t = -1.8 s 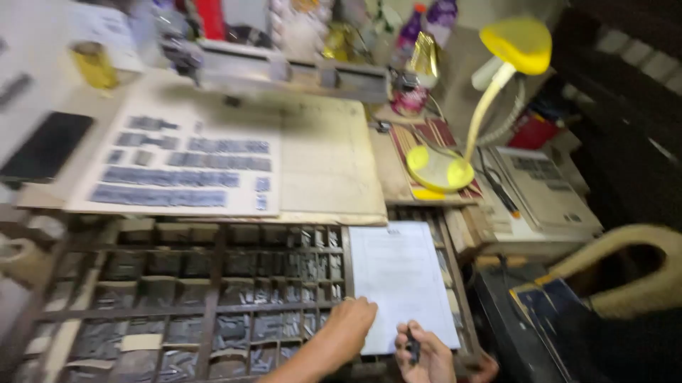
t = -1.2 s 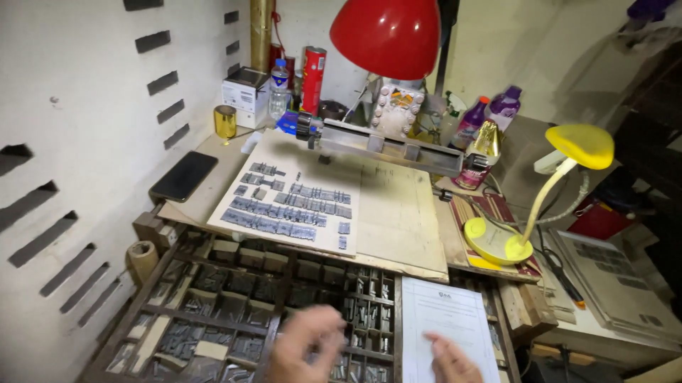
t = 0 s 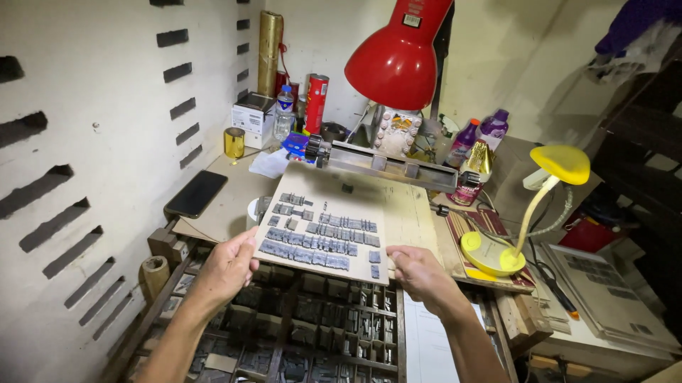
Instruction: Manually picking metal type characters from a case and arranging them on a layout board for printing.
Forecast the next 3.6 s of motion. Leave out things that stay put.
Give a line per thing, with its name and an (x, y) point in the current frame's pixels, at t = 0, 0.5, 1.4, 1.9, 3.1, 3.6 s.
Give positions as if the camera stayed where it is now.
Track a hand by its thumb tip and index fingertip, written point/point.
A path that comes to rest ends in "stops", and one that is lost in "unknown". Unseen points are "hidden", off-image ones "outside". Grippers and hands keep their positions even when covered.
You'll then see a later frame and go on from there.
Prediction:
layout board with rows of metal type: (328, 220) (353, 225) stops
metal padlock: (263, 206) (263, 206) (263, 206) (272, 218) (241, 279) (268, 230)
left hand: (250, 244)/(256, 228) (282, 244)/(285, 226) (268, 242)/(274, 228) (277, 244)/(272, 240) (256, 316)/(252, 307) (276, 246)/(274, 242)
right hand: (394, 255)/(379, 254) (420, 260)/(406, 258) (413, 246)/(406, 242) (437, 268)/(430, 234) (427, 250)/(427, 240) (430, 243)/(431, 234)

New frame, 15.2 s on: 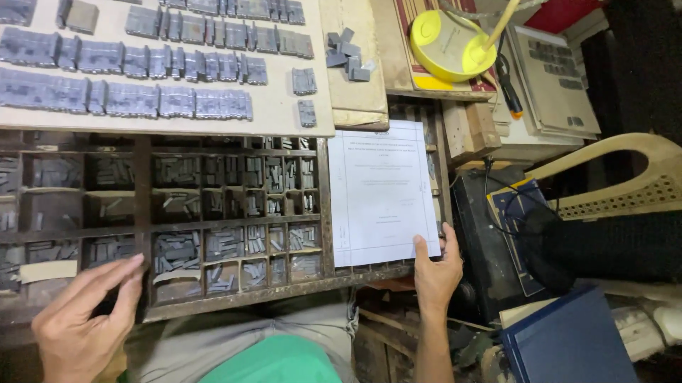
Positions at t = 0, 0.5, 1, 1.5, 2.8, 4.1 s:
printed white paper sheet: (383, 194) (392, 195) (400, 188) (300, 190) (296, 187) (257, 174)
left hand: (136, 274)/(136, 258) (145, 266)/(133, 256) (133, 263)/(125, 251) (129, 267)/(129, 253) (133, 269)/(132, 249) (265, 294)/(257, 251)
right hand: (418, 238)/(444, 224) (426, 237)/(435, 224) (452, 230)/(449, 225) (366, 227)/(370, 214) (360, 234)/(371, 216) (293, 282)/(285, 271)

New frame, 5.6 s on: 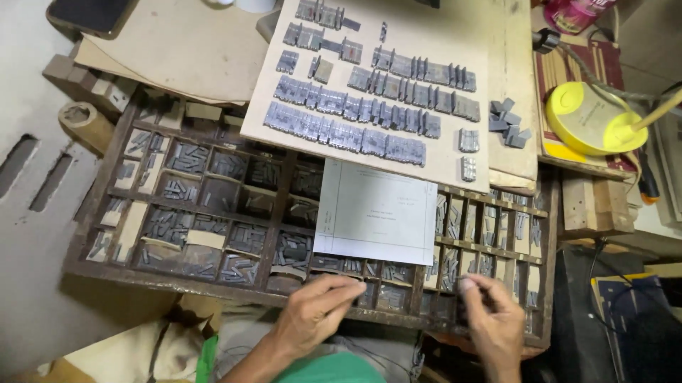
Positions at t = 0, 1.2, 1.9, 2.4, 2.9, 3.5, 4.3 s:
small metal type piece: hidden hidden (440, 213) (414, 280) (398, 293) (392, 304) hidden
left hand: (350, 301)/(363, 285) (363, 296)/(370, 272) (363, 291)/(368, 268) (358, 293)/(369, 279) (369, 301)/(371, 277) (374, 320)/(396, 312) (382, 302)/(383, 275)
right hand: (464, 290)/(459, 281) (467, 270)/(471, 260) (438, 226)/(440, 210) (424, 288)/(420, 276) (405, 303)/(406, 288) (398, 314)/(388, 308) (477, 296)/(476, 287)

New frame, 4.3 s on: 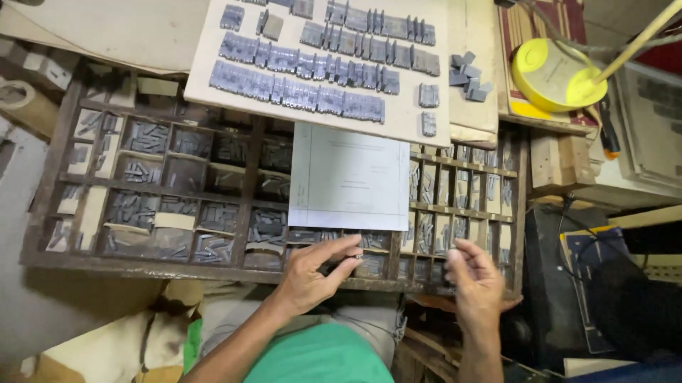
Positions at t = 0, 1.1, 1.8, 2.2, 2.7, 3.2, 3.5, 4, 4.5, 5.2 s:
left hand: (359, 265)/(358, 238) (362, 270)/(366, 251) (363, 268)/(370, 257) (358, 268)/(369, 256) (362, 268)/(369, 249) stops
right hand: (452, 254)/(451, 246) (374, 267)/(364, 262) (403, 245)/(402, 237) stops

